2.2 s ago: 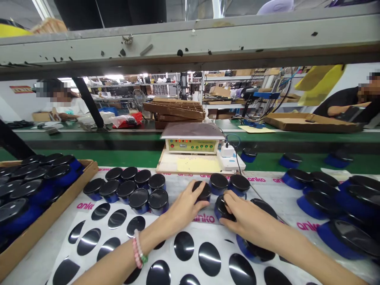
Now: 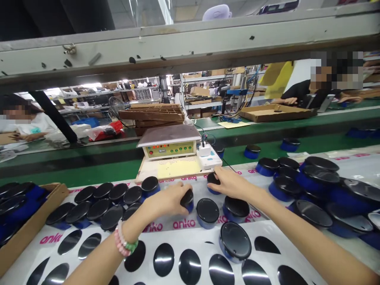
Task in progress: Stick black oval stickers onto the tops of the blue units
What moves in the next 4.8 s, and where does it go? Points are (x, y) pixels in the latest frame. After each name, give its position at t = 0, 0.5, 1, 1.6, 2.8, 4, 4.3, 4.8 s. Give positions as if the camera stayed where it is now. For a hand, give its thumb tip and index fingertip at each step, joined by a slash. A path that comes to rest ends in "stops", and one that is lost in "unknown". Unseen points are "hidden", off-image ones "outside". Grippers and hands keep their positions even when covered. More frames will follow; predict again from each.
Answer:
blue unit with black top: (186, 199) (192, 191) stops
blue unit with black top: (214, 182) (211, 190) stops
blue unit with black top: (236, 208) (246, 208) (230, 205) stops
blue unit with black top: hidden hidden (227, 149) (247, 158) (190, 209) (203, 206) (167, 178) (182, 206)
black test cable with plug: hidden hidden (239, 187) (272, 182) (217, 225) (229, 222) (256, 195) (246, 183)
left hand: (190, 213)/(195, 190) (244, 245)/(243, 215) (242, 177)/(239, 163) (255, 164)/(245, 141) (176, 203)/(193, 177) (205, 228)/(219, 216) (185, 198)/(181, 171) (193, 215)/(190, 184)
right hand: (210, 185)/(214, 180) (230, 187)/(238, 192) (235, 186)/(238, 193) (267, 184)/(259, 187) (217, 236)/(238, 262) (223, 220)/(212, 221) (249, 204)/(244, 200) (241, 185)/(239, 187)

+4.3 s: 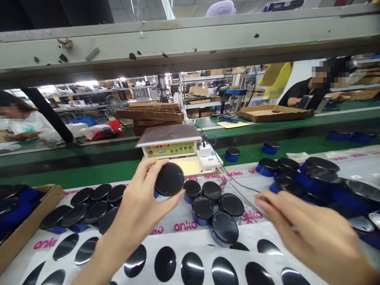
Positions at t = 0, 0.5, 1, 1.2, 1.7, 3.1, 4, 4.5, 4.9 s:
blue unit with black top: (169, 180) (183, 209) (182, 211) stops
blue unit with black top: (232, 154) (232, 154) (237, 153) (246, 161) (214, 202) (220, 216) (217, 174) (214, 177) (214, 177)
black test cable with plug: (262, 197) (249, 184) (249, 189) (265, 178) (242, 215) (245, 239) (263, 208) hidden hidden
left hand: (189, 202)/(184, 173) (196, 218)/(192, 186) (251, 153)/(247, 147) (256, 160)/(247, 148) (227, 218)/(213, 177) (225, 245)/(243, 254) (228, 183)/(217, 167) (195, 198)/(206, 184) (198, 191)/(198, 173)
right hand: (256, 207)/(251, 203) (245, 186)/(242, 188) (247, 187)/(255, 201) (264, 181)/(259, 190) (247, 223)/(247, 233) (242, 236)/(234, 244) (261, 206)/(268, 219) (221, 201)/(210, 183) (221, 203)/(211, 183)

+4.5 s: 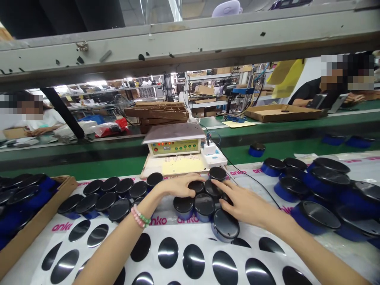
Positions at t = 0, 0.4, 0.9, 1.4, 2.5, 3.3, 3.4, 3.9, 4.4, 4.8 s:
blue unit with black top: (196, 188) (197, 180) (182, 197) hidden hidden hidden hidden hidden hidden hidden
blue unit with black top: (214, 188) (218, 189) (192, 187) (160, 189) (197, 173) (203, 179) (198, 178) (175, 176) (196, 175) (200, 175)
blue unit with black top: (204, 206) (204, 206) (204, 206) (204, 206) (196, 192) hidden hidden hidden hidden hidden
left hand: (197, 192)/(209, 180) (201, 186)/(201, 170) (197, 202)/(188, 174) (149, 180)/(153, 173) (183, 210)/(180, 185) (207, 196)/(205, 166) (202, 191)/(202, 164) (161, 167)/(161, 150) (178, 185)/(173, 178) (206, 181)/(204, 169)
right hand: (223, 197)/(213, 179) (223, 199)/(214, 180) (196, 185)/(192, 175) (161, 192)/(154, 184) (194, 198)/(191, 183) (203, 182)/(198, 165) (198, 172)/(194, 163) (165, 173)/(169, 169) (200, 204)/(191, 192) (234, 219)/(223, 180)

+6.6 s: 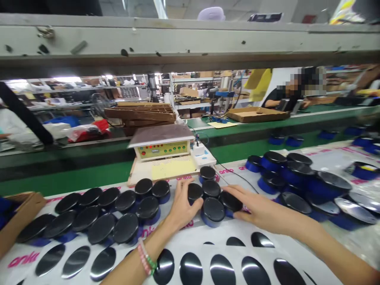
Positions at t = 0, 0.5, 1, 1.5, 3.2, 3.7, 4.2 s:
white sheet of black oval stickers: (153, 273) (153, 273) outside outside outside outside outside
left hand: (199, 196)/(196, 181) (175, 183)/(176, 164) outside/(158, 256) outside/(142, 260) outside/(182, 256) outside/(184, 251) (225, 229)/(217, 201)
right hand: (236, 212)/(222, 186) (227, 221)/(215, 199) outside outside outside unknown

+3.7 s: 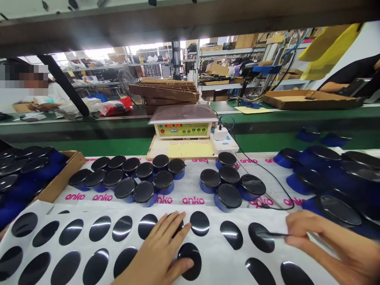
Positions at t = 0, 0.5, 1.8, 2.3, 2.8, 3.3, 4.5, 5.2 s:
blue unit with black top: (228, 197) (233, 199) (252, 193) (217, 201) (182, 190) hidden (180, 191) (180, 191)
black oval sticker: hidden hidden (280, 189) (228, 199) (236, 175) (235, 175) (260, 170) (265, 167)
left hand: (189, 252)/(195, 221) (240, 214)/(236, 187) (239, 196)/(247, 174) (200, 208)/(214, 191) (181, 201)/(186, 181) (213, 194)/(218, 172) (211, 167)/(217, 156) (213, 169)/(219, 153)

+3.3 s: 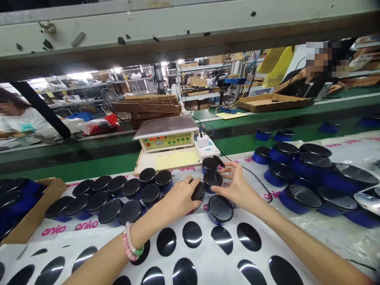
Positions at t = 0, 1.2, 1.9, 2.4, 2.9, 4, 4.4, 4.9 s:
blue unit with black top: hidden (196, 168) (197, 168) (178, 171) hidden (181, 255) stops
black oval sticker: (213, 179) (233, 172) (233, 169) (230, 239) (248, 236) (185, 251) stops
left hand: (199, 201)/(202, 179) (195, 174)/(200, 163) (198, 176)/(202, 160) (198, 194)/(215, 175) (197, 183)/(199, 162) (194, 278)/(174, 222) (194, 276)/(176, 224) (194, 274)/(176, 223)
right hand: (211, 184)/(224, 166) (227, 179)/(244, 168) (237, 166)/(241, 169) (241, 221)/(235, 224) (249, 222)/(250, 227) (194, 237)/(199, 254) stops

